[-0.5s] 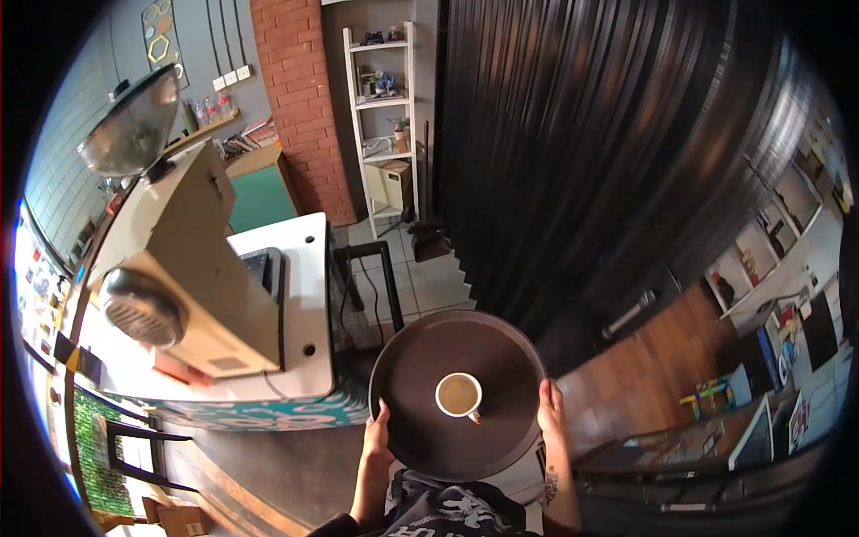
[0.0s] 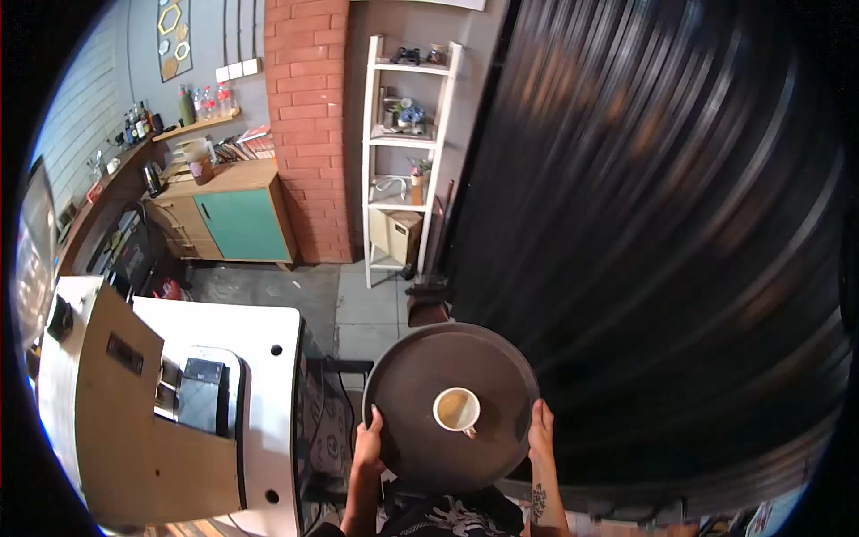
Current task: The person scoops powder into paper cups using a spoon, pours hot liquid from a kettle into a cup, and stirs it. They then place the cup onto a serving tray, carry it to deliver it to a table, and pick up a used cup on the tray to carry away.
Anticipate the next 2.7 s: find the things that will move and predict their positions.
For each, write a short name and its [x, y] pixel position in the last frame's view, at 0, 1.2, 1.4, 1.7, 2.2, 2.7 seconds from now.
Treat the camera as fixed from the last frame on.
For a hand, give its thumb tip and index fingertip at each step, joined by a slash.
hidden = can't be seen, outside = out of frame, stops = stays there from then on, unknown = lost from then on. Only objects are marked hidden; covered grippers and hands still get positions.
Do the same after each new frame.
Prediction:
round dark serving tray: [451, 407] [316, 199] [288, 192] [257, 197] [236, 196] [237, 188]
white coffee cup: [456, 409] [320, 196] [290, 188] [257, 194] [236, 194] [238, 186]
left hand: [372, 405]/[390, 412] [280, 215]/[291, 221] [254, 206]/[265, 212] [229, 205]/[237, 215] [215, 209]/[224, 215] [216, 202]/[225, 209]
right hand: [537, 400]/[533, 396] [354, 172]/[360, 177] [320, 165]/[327, 173] [283, 175]/[287, 179] [258, 176]/[259, 175] [259, 170]/[261, 167]

